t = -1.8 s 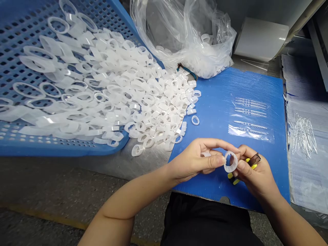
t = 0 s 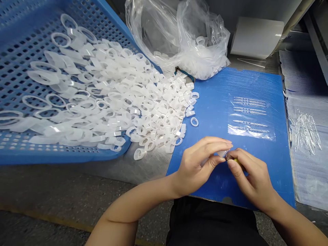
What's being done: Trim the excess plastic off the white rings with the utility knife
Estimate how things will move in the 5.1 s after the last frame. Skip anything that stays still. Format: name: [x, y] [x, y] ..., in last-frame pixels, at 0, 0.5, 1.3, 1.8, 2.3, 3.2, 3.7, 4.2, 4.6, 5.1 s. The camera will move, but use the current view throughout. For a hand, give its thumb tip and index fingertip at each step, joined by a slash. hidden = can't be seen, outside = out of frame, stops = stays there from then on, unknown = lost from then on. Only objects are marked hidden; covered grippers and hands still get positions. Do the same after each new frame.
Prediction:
yellow and black utility knife: [235, 161] [237, 158] [251, 157] [247, 157] [248, 158] [249, 160] [250, 161] [249, 165] [248, 165] [247, 170]
white plastic ring: hidden hidden hidden hidden hidden [228, 151] [236, 152] [230, 148] [231, 147] [230, 151]
white plastic ring: [194, 122] [194, 122] [194, 122] [194, 122] [204, 119] [227, 113] stops
left hand: [225, 157]/[235, 150] [225, 156]/[232, 145] [205, 43]/[211, 62] [201, 83]/[202, 84] unknown
right hand: [229, 160]/[225, 167] [230, 156]/[226, 161] [238, 153]/[238, 161] [234, 151]/[233, 157] [237, 155]/[235, 161] [228, 152]/[228, 147] [235, 149]/[235, 147] [235, 150]/[232, 153] [237, 147]/[235, 153] [228, 159]/[229, 162]

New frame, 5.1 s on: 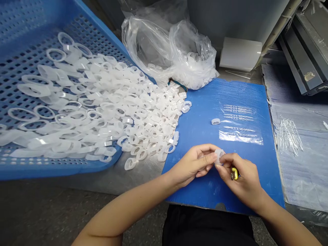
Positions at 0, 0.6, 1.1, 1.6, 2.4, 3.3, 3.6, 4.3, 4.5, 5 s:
yellow and black utility knife: [235, 174] [237, 170] [238, 173] [236, 171] [236, 173] [233, 165] [233, 166] [239, 166] [235, 170] [242, 167]
white plastic ring: [219, 156] [220, 160] [220, 160] [217, 158] [219, 160] [215, 158] [215, 159] [229, 161] [228, 162] [233, 160]
white plastic ring: hidden hidden hidden hidden hidden hidden hidden [206, 167] [205, 168] [218, 157]
left hand: [222, 154]/[223, 156] [220, 157]/[227, 162] [219, 157]/[222, 160] [218, 155]/[216, 155] [219, 155]/[219, 164] [215, 157]/[208, 172] [214, 157]/[207, 172] [215, 148]/[219, 159] [206, 145]/[219, 138] [221, 161]/[218, 158]
right hand: [218, 164]/[219, 167] [216, 165]/[219, 153] [217, 167]/[219, 153] [218, 166]/[213, 151] [217, 166]/[218, 153] [213, 164]/[214, 158] [214, 164]/[214, 158] [227, 152]/[224, 156] [219, 158]/[218, 159] [223, 159]/[222, 157]

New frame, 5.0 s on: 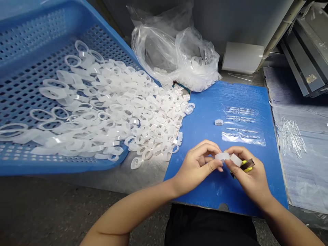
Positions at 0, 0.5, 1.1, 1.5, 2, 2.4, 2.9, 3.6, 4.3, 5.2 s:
yellow and black utility knife: [245, 166] [241, 168] [245, 168] [244, 167] [244, 176] [246, 179] [251, 180] [234, 174] [239, 172] [250, 169]
white plastic ring: [236, 160] [235, 158] [236, 161] [235, 161] [238, 168] [238, 167] [243, 168] [227, 164] hidden [211, 152]
white plastic ring: [222, 156] [221, 157] [221, 155] [222, 156] [224, 159] [221, 158] [223, 159] [220, 162] hidden [205, 154]
white plastic ring: [219, 122] [219, 122] [219, 122] [219, 122] [219, 122] [219, 122] [219, 122] [219, 122] [220, 122] [232, 155]
left hand: [225, 160]/[221, 158] [220, 159]/[222, 157] [216, 155]/[220, 150] [219, 159]/[222, 153] [223, 164]/[224, 155] [224, 163]/[223, 154] [224, 165]/[223, 154] [225, 152]/[227, 158] [219, 121]/[218, 122] [230, 159]/[233, 151]
right hand: [227, 159]/[225, 157] [225, 158]/[223, 157] [225, 160]/[227, 151] [222, 160]/[224, 162] [226, 164]/[223, 166] [226, 165]/[224, 161] [229, 166]/[227, 159] [220, 163]/[215, 154] [229, 159]/[221, 156] [231, 158]/[231, 152]

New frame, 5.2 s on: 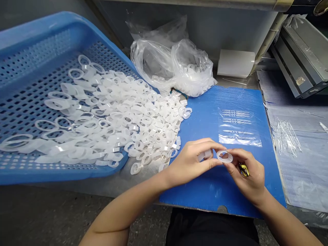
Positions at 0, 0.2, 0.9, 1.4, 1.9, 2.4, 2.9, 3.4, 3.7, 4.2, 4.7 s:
yellow and black utility knife: [244, 169] [243, 170] [241, 167] [240, 166] [241, 168] [241, 173] [230, 160] [229, 161] [230, 160] [234, 156] [245, 157]
white plastic ring: [224, 156] [223, 157] [218, 156] [219, 154] [219, 156] [216, 151] [213, 149] [212, 152] [212, 151] [214, 151] [212, 144]
left hand: [224, 160]/[227, 153] [225, 162]/[227, 155] [221, 164]/[224, 156] [222, 161]/[225, 154] [221, 154]/[224, 155] [224, 158]/[225, 149] [218, 156]/[224, 144] [214, 155]/[223, 147] [215, 155]/[222, 147] [219, 156]/[222, 148] [217, 141]/[219, 139]
right hand: [226, 159]/[225, 154] [225, 161]/[225, 156] [220, 163]/[223, 161] [222, 162]/[225, 161] [221, 164]/[222, 163] [226, 166]/[223, 161] [223, 159]/[219, 164] [222, 159]/[218, 164] [222, 159]/[218, 161] [224, 155]/[224, 157] [229, 150]/[234, 163]

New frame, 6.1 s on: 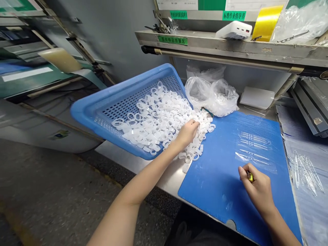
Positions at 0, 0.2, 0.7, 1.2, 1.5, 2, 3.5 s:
yellow and black utility knife: [250, 176] [244, 175] hidden hidden hidden [207, 132] [229, 132]
pile of white plastic rings: [192, 135] [192, 135] [185, 135] [190, 144] [195, 144] stops
white plastic ring: hidden [200, 158] [163, 173] [164, 165] [171, 164] hidden hidden
left hand: [197, 130]/[201, 133] [198, 157]/[200, 162] [164, 173]/[164, 179] [165, 164]/[164, 169] [171, 163]/[170, 168] [173, 166]/[171, 170] [177, 168]/[182, 172]
right hand: [239, 168]/[243, 180] [234, 170]/[235, 178] [198, 124]/[198, 120] [199, 130]/[200, 126] [197, 116]/[197, 112] [204, 131]/[200, 127] [207, 130]/[205, 126]

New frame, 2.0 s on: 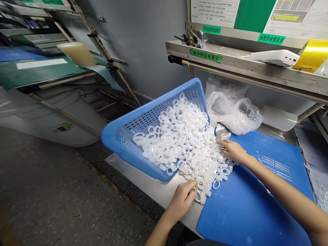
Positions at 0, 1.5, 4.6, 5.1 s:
yellow and black utility knife: [225, 150] [251, 155] hidden outside
left hand: [193, 189]/[191, 195] [200, 195]/[204, 199] unknown

